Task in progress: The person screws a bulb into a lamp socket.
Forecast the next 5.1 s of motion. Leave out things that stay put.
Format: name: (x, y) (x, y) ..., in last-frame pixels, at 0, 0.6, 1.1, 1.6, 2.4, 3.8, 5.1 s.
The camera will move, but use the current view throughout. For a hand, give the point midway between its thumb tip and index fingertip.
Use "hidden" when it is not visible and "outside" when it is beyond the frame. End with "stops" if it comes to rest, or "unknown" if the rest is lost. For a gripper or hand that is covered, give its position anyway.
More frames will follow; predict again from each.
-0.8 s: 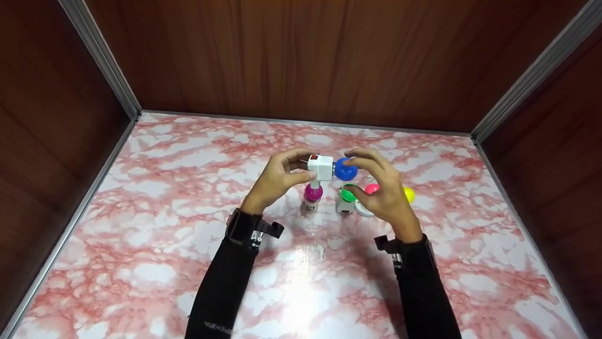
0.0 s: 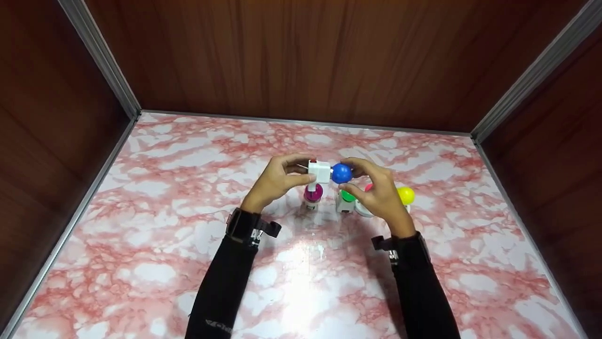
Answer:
blue bulb: (341, 173) (342, 173) (343, 174) (342, 175) (346, 169) (326, 168) (296, 186)
white plug-in socket with red switch: (319, 172) (319, 172) (321, 172) (321, 173) (323, 171) (316, 184) (296, 200)
left hand: (320, 165) (321, 165) (322, 165) (321, 166) (323, 167) (320, 176) (296, 194)
right hand: (345, 170) (346, 170) (347, 172) (348, 173) (351, 165) (340, 169) (322, 189)

